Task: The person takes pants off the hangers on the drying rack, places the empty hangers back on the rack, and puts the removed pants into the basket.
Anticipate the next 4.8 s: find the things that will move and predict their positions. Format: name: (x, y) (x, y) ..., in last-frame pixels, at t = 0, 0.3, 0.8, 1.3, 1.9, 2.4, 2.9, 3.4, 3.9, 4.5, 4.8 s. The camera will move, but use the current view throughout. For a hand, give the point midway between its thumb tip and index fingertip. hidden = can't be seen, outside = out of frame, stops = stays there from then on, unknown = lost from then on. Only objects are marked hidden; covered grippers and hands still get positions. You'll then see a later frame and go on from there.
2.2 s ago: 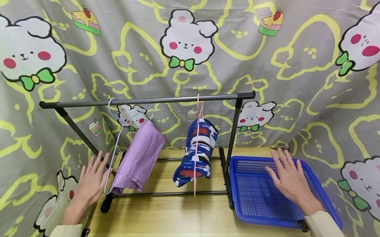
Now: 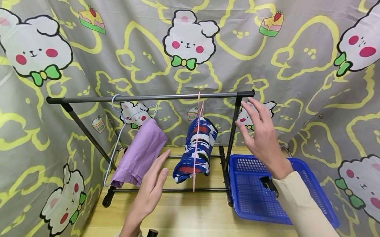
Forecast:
blue, white and red patterned pants: (197, 150) (197, 150) (197, 150) (202, 140) (202, 143) (205, 144) (203, 146) (203, 148) (195, 146) (189, 154) (189, 161)
pink hanger: (198, 126) (198, 126) (198, 126) (199, 125) (198, 125) (198, 123) (197, 120) (198, 119) (195, 118) (189, 124) (191, 133)
left hand: (166, 159) (174, 157) (192, 152) (199, 152) (197, 159) (190, 159) (177, 153) (177, 150) (169, 146) (158, 152) (158, 159)
right hand: (241, 113) (239, 107) (233, 96) (229, 94) stops

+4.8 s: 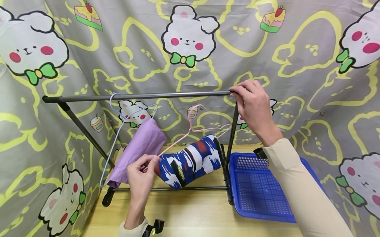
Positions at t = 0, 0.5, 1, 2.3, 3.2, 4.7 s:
blue, white and red patterned pants: (190, 162) (186, 172) (186, 181) (195, 187) (196, 186) (195, 196)
pink hanger: (191, 132) (188, 145) (189, 154) (202, 163) (204, 163) (208, 171)
left hand: (158, 158) (154, 169) (154, 175) (164, 180) (165, 178) (168, 184)
right hand: (232, 90) (232, 90) (236, 88) (264, 151) (231, 182) (211, 188)

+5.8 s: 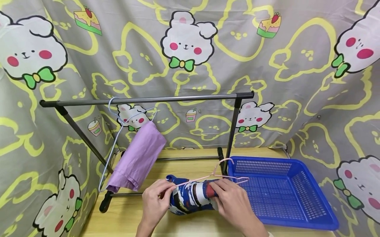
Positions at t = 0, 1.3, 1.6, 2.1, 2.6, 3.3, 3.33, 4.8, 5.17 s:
blue, white and red patterned pants: (193, 196) (217, 193) (219, 194) (219, 193) (217, 194) (218, 192) (218, 192) (233, 197) (231, 201)
pink hanger: (213, 176) (179, 149) (174, 136) (174, 122) (173, 120) (173, 121) (173, 121) stops
left hand: (176, 188) (153, 179) (153, 172) (157, 163) (164, 162) (166, 163) (166, 163) (217, 190) (218, 193)
right hand: (214, 191) (248, 195) (250, 197) (249, 197) (247, 197) (248, 194) (248, 194) (247, 194) (243, 199)

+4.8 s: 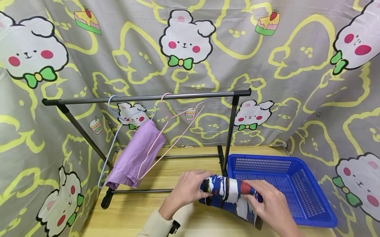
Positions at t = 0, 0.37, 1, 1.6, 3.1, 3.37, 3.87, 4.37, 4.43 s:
blue, white and red patterned pants: (230, 194) (226, 198) (247, 186) (267, 174) (257, 190) (259, 193) (261, 194) (256, 192) (256, 192)
left hand: (215, 187) (216, 190) (236, 184) (253, 175) (256, 202) (257, 206) (253, 201) (245, 192) (243, 191)
right hand: (245, 191) (240, 196) (262, 189) (288, 179) (280, 207) (279, 206) (274, 197) (263, 181) (262, 179)

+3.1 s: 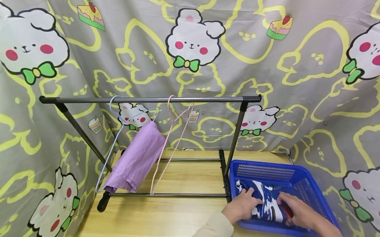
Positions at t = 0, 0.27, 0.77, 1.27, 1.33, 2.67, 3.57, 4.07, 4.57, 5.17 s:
purple pants: (136, 157) (136, 157) (136, 157) (136, 157) (136, 157) (136, 157) (136, 157) (144, 157) (141, 161) (141, 162)
left hand: (259, 211) (260, 215) (256, 210) (250, 202) (248, 200) (157, 160) (108, 155) (108, 160) (105, 161) (100, 160)
right hand: (284, 217) (283, 216) (278, 207) (269, 190) (268, 188) (235, 137) (229, 103) (226, 99) stops

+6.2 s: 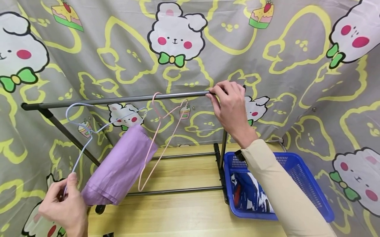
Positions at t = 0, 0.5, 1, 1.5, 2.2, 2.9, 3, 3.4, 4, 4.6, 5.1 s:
purple pants: (119, 167) (128, 179) (139, 185) (149, 190) (160, 194) (176, 195) (177, 196) (177, 197) (181, 197) (186, 195) (185, 195)
light blue hanger: (93, 135) (111, 149) (128, 156) (144, 161) (160, 168) (179, 170) (180, 170) (182, 171) (186, 169) (190, 167) (190, 166)
left hand: (69, 178) (83, 186) (100, 190) (116, 194) (130, 197) (146, 196) (147, 196) (149, 195) (153, 191) (157, 187) (157, 185)
right hand: (208, 92) (208, 92) (207, 92) (207, 92) (208, 92) (208, 92) (208, 92) (208, 92) (221, 107) (232, 145) (216, 180)

